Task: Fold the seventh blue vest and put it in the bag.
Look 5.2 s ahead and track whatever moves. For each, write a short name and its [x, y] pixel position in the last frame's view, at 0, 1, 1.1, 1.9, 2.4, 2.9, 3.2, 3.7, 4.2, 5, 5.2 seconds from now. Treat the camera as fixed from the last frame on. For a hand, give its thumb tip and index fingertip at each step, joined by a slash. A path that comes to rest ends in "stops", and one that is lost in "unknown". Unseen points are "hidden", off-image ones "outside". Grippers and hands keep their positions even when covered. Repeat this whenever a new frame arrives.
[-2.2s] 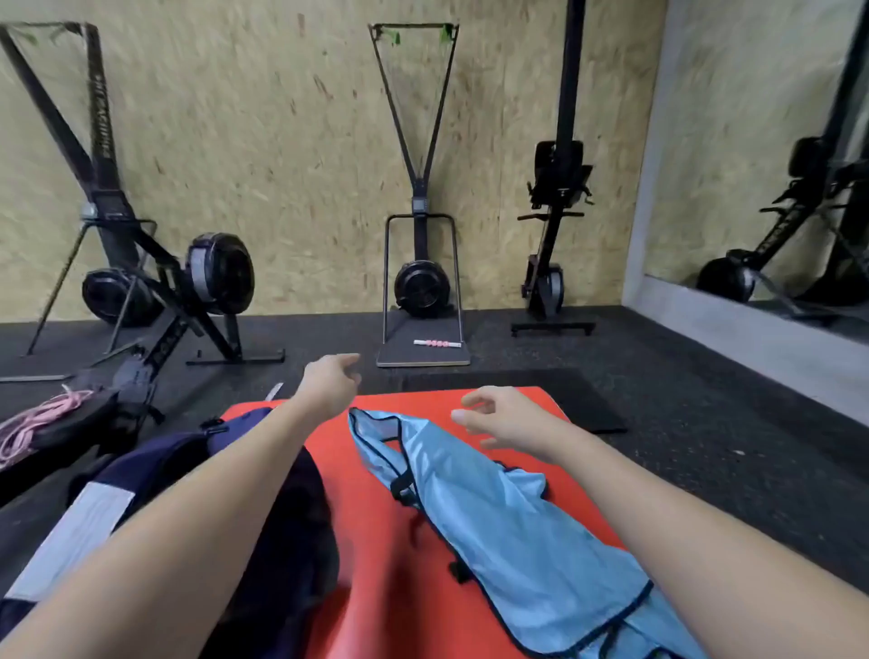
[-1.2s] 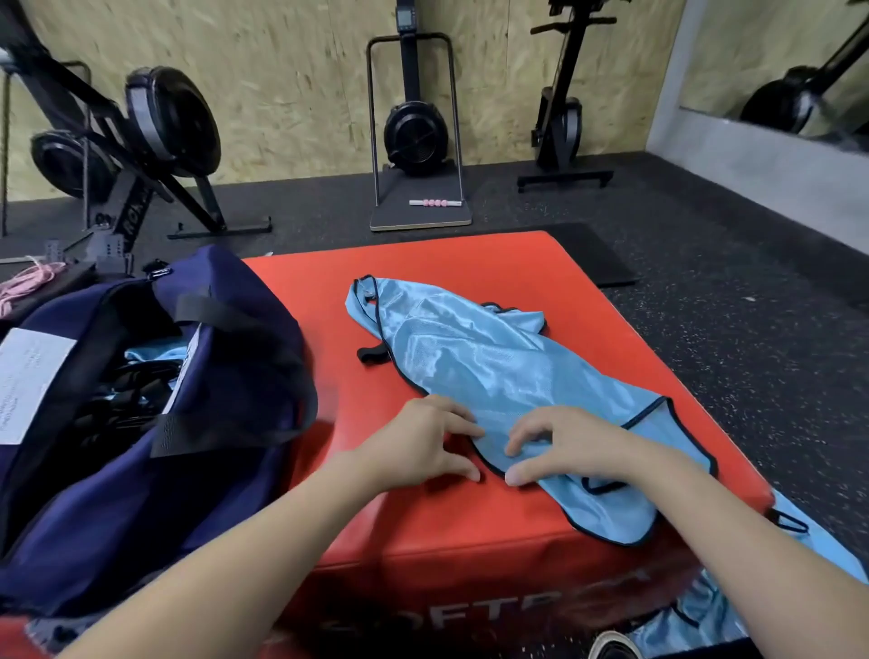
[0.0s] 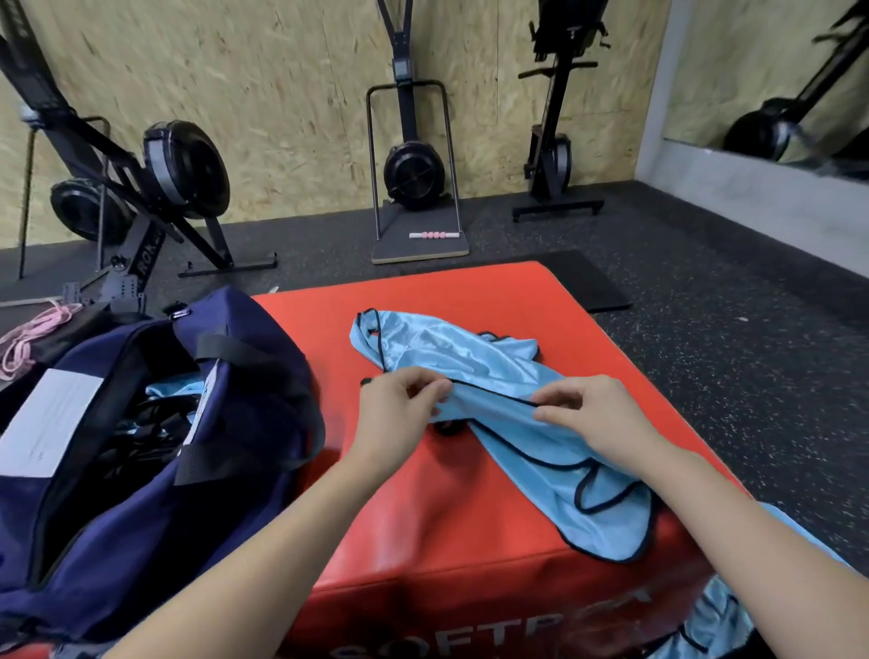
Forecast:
light blue vest with black trim: [509, 414] [448, 352] [455, 379] [444, 378] [444, 385] [443, 422] [444, 436] [444, 444] [447, 443] [445, 442] [449, 430]
left hand: [444, 387]/[450, 392] [319, 280]/[303, 287] [347, 374]/[333, 381] [448, 445]/[437, 429] [431, 444]/[431, 450] [375, 495]/[347, 515] [362, 490]/[325, 507] [369, 504]/[328, 513] [373, 519]/[331, 515] [379, 475]/[380, 459] [383, 462]/[387, 450]
right hand: [534, 420]/[530, 408] [593, 275]/[593, 281] [565, 376]/[570, 364] [473, 437]/[490, 418] [488, 457]/[481, 448] [504, 497]/[495, 492] [491, 516]/[481, 510] [564, 499]/[574, 501] [605, 459]/[596, 462] [511, 460]/[499, 458] [442, 453]/[434, 456]

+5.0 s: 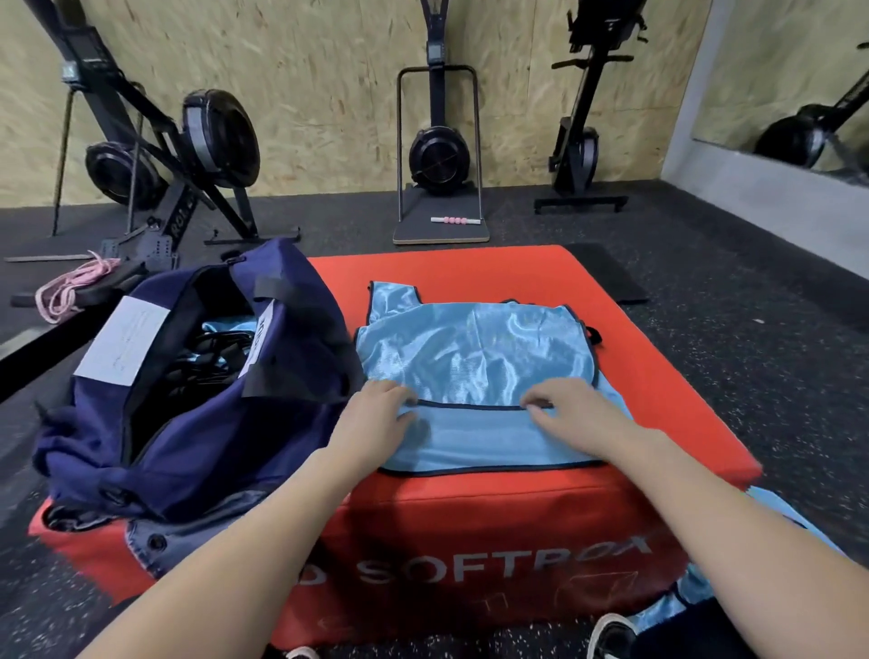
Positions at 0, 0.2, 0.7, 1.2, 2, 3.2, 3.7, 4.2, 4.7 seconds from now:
light blue vest with black trim: [479, 380] [483, 376] [485, 377] [479, 382] [493, 388] [498, 354] [559, 130] [540, 234] [498, 320]
left hand: [413, 413]/[413, 401] [414, 405]/[419, 395] [421, 384]/[421, 389] [411, 378]/[416, 374] [366, 463]/[394, 457] [362, 363]/[373, 360] outside outside [305, 112]/[315, 102]
right hand: [535, 407]/[522, 407] [471, 398]/[463, 402] [429, 401]/[441, 394] [509, 375]/[499, 369] [629, 445]/[607, 445] [653, 373]/[647, 363] outside outside [664, 128]/[687, 108]

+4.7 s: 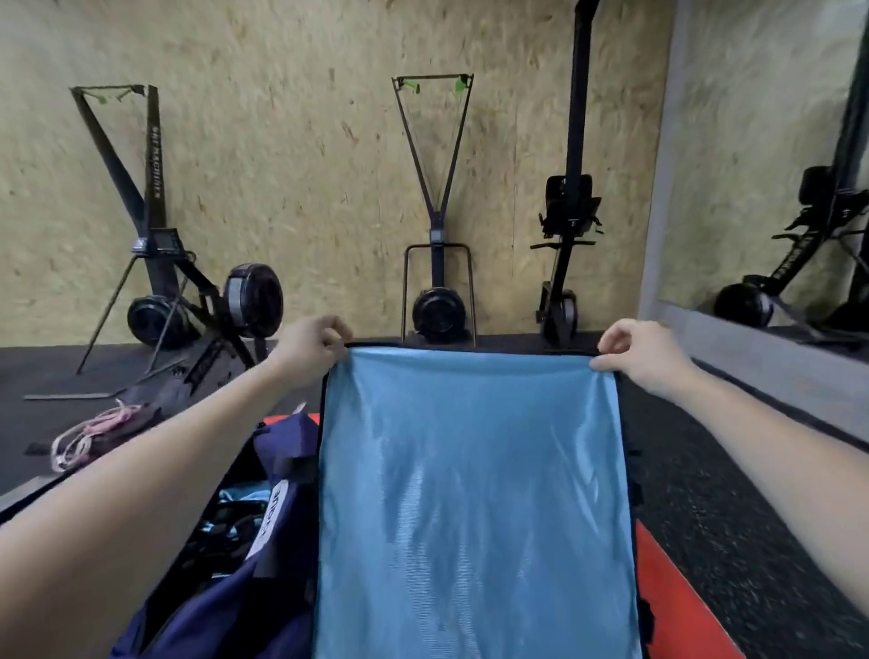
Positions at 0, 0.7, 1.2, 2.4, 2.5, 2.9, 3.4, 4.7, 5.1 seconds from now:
light blue vest with black trim: [478, 510] [474, 420] [482, 374] [495, 592] [498, 595] [499, 572] [496, 568] [496, 566] [497, 552]
left hand: [339, 350]/[347, 343] [382, 307]/[379, 307] [351, 365]/[353, 362] [385, 515]/[387, 497] [389, 520]/[387, 504] [390, 482]/[391, 471] [392, 478]/[392, 469] [413, 624]/[393, 610] [417, 592]/[390, 584]
right hand: [588, 364]/[601, 352] [571, 326]/[572, 319] [610, 393]/[611, 382] [581, 520]/[583, 509] [579, 526]/[583, 517] [585, 492]/[587, 489] [582, 487]/[584, 483] [607, 635]/[590, 605] [623, 634]/[619, 628]

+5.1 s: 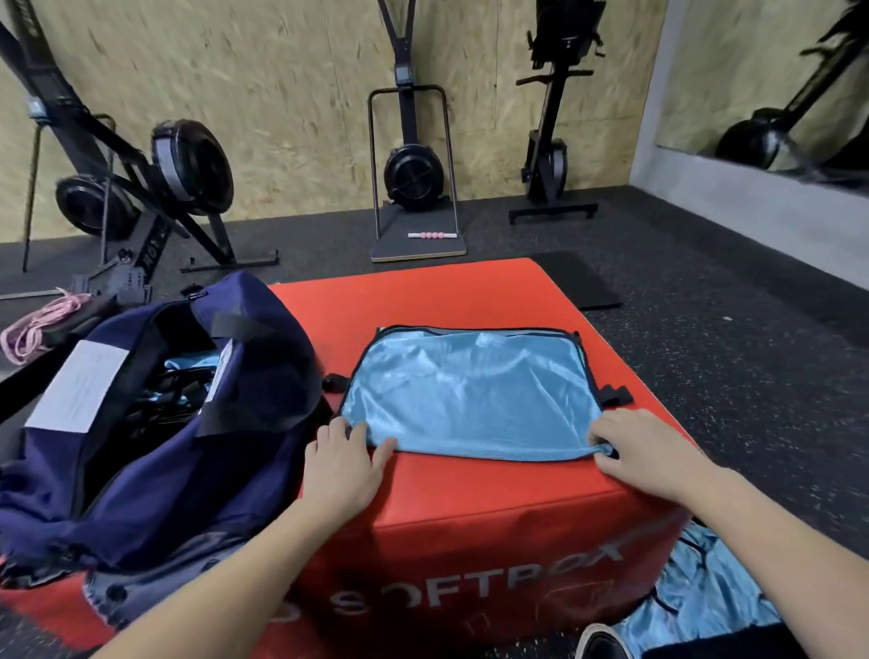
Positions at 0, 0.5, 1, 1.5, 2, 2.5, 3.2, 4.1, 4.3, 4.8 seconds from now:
light blue vest with black trim: [472, 395] [469, 380] [434, 398] [447, 419] [458, 481] [460, 454] [450, 458] [453, 460] [461, 460] [445, 451]
left hand: [389, 438]/[363, 434] [394, 382]/[387, 360] [393, 485]/[389, 484] [377, 533]/[381, 509] [362, 450]/[358, 464] [373, 397]/[363, 405] [389, 416]/[371, 373] [372, 384]/[365, 362] [375, 377]/[374, 374] [461, 401]/[433, 383]
right hand: [598, 456]/[595, 451] [439, 458]/[444, 456] [505, 448]/[517, 442] [549, 507]/[555, 497] [526, 437]/[532, 441] [500, 381]/[505, 384] [421, 410]/[421, 387] [465, 390]/[455, 385] [492, 381]/[488, 384] [505, 420]/[524, 424]

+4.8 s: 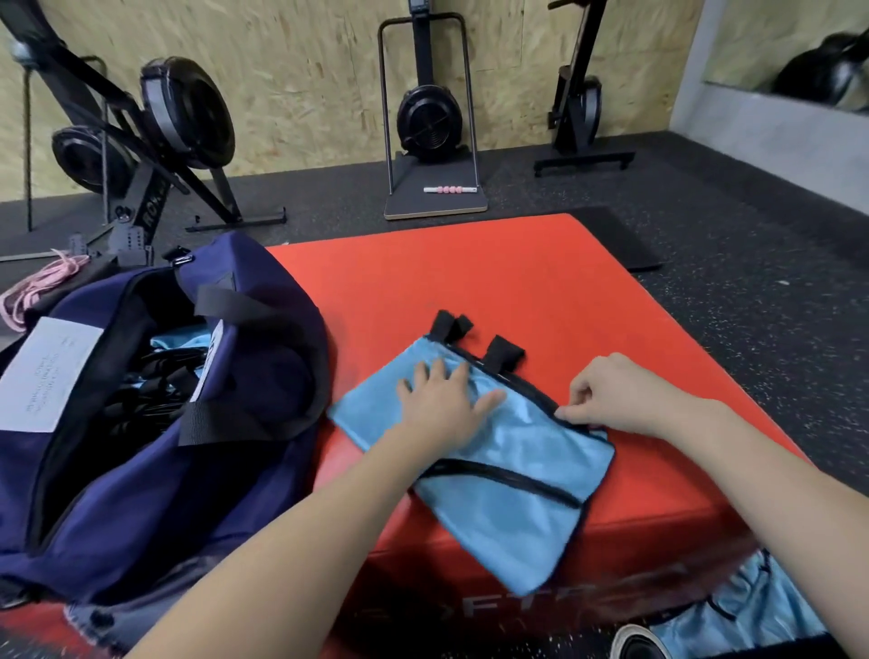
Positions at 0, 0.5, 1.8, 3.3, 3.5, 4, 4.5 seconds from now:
light blue vest with black trim: [482, 448] [481, 428] [481, 426] [479, 402] [484, 384] [475, 382] [474, 383]
left hand: [502, 390]/[466, 365] [515, 442]/[505, 403] [393, 388]/[393, 407] [411, 392]/[422, 388] [449, 428]/[443, 426] [474, 461]/[464, 432] [456, 414]/[447, 425]
right hand: [557, 415]/[581, 421] [552, 460]/[555, 446] [523, 376]/[528, 379] [510, 420]/[522, 410] [538, 395]/[537, 372] [492, 437]/[496, 438] [520, 428]/[527, 424]

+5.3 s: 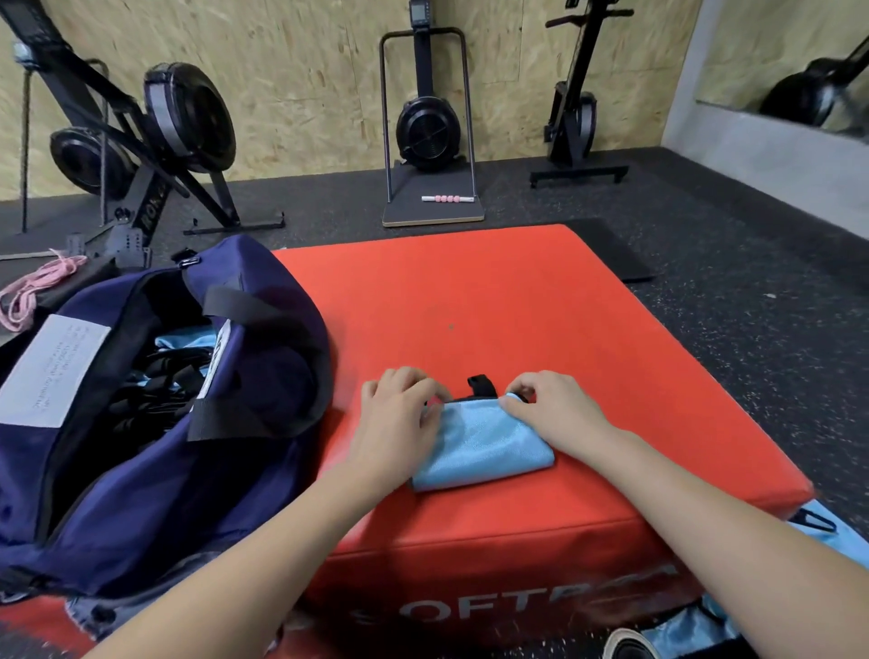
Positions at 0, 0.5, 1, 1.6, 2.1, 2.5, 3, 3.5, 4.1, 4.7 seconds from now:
light blue vest with black trim: [479, 442] [482, 432] [480, 433] [443, 397] [273, 380] [128, 368] [122, 401] [99, 411] hidden hidden
navy duffel bag: [152, 414] [152, 414] [152, 414] [152, 414] [152, 414] [152, 414] [152, 414] [132, 450] [84, 398] [106, 484]
left hand: [436, 409]/[449, 403] [475, 424]/[451, 450] [462, 427]/[469, 409] [409, 403]/[412, 368] [230, 393]/[233, 376] [111, 414]/[135, 399] [57, 429]/[82, 403] [27, 414]/[31, 386] outside [125, 352]/[118, 326]
right hand: [502, 398]/[503, 399] [500, 401]/[522, 394] [492, 436]/[473, 414] [490, 380]/[524, 370] [334, 381]/[323, 351] [140, 366]/[158, 334] [184, 399]/[199, 376] [175, 373]/[186, 384] [140, 233]/[134, 239] [238, 335]/[260, 345]

